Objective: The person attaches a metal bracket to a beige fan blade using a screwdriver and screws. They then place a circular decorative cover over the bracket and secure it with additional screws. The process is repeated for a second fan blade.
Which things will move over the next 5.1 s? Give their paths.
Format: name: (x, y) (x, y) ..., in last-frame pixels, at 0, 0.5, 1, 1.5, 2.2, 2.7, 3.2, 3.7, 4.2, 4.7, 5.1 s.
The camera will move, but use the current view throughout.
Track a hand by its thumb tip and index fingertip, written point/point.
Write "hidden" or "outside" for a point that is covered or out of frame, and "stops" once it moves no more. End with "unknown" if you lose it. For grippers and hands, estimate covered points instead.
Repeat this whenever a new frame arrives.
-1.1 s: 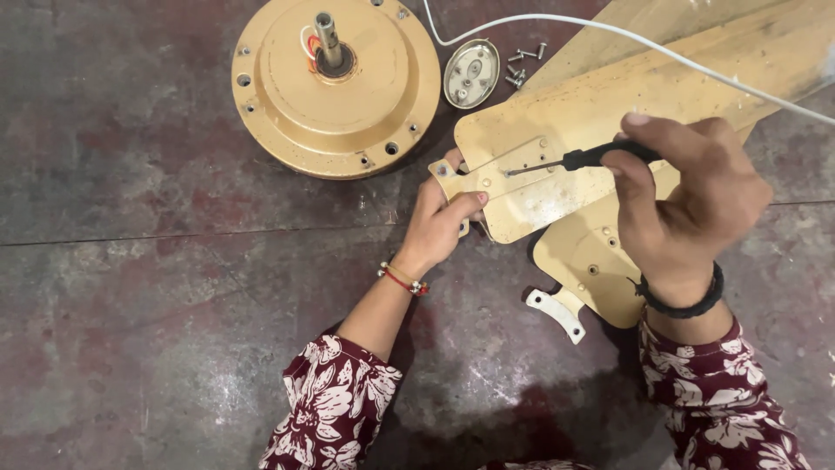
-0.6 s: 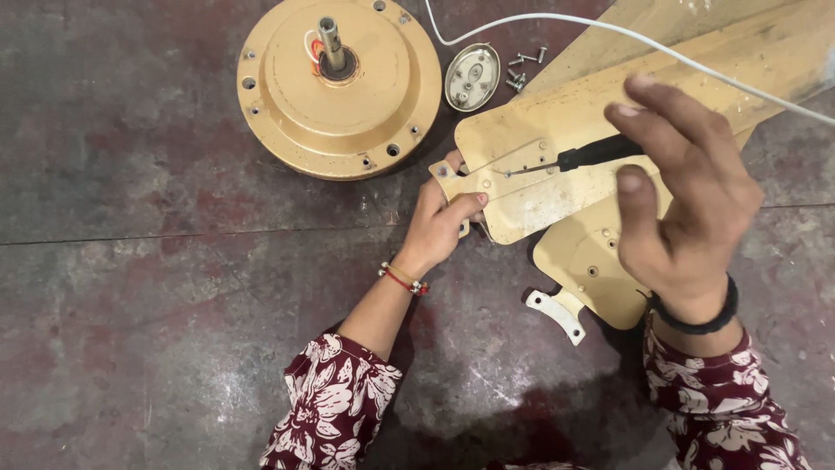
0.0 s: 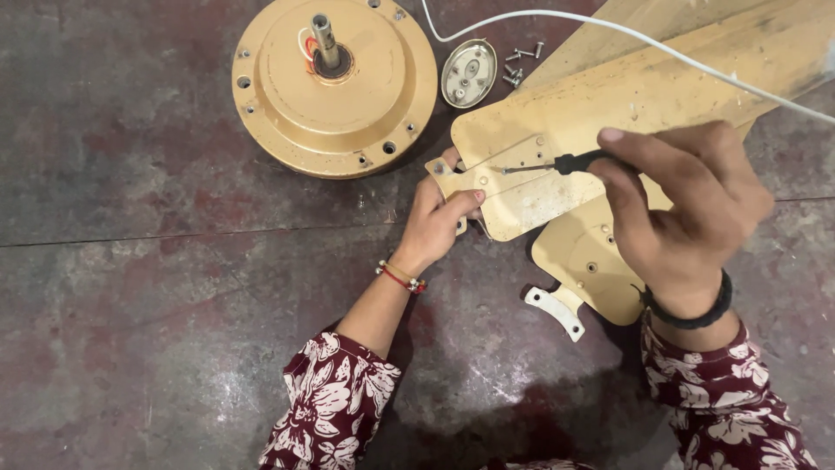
black-handled screwdriver: (574, 162) (578, 160) (580, 167) (590, 167) (587, 168) (588, 174) (586, 175) (581, 174) (588, 172) (544, 184) (532, 185)
small silver screw: (504, 171) (509, 171) (520, 173) (531, 170) (531, 172) (536, 171) (533, 172) (532, 173) (536, 173) hidden hidden
right hand: (605, 159)/(619, 134) (604, 153)/(620, 123) (599, 180)/(617, 143) (601, 170)/(615, 136) (601, 185)/(616, 147) (594, 181)/(619, 151) (593, 179)/(617, 146) (586, 189)/(602, 164) (591, 179)/(612, 146) (531, 190)/(529, 164) (517, 182)/(527, 173)

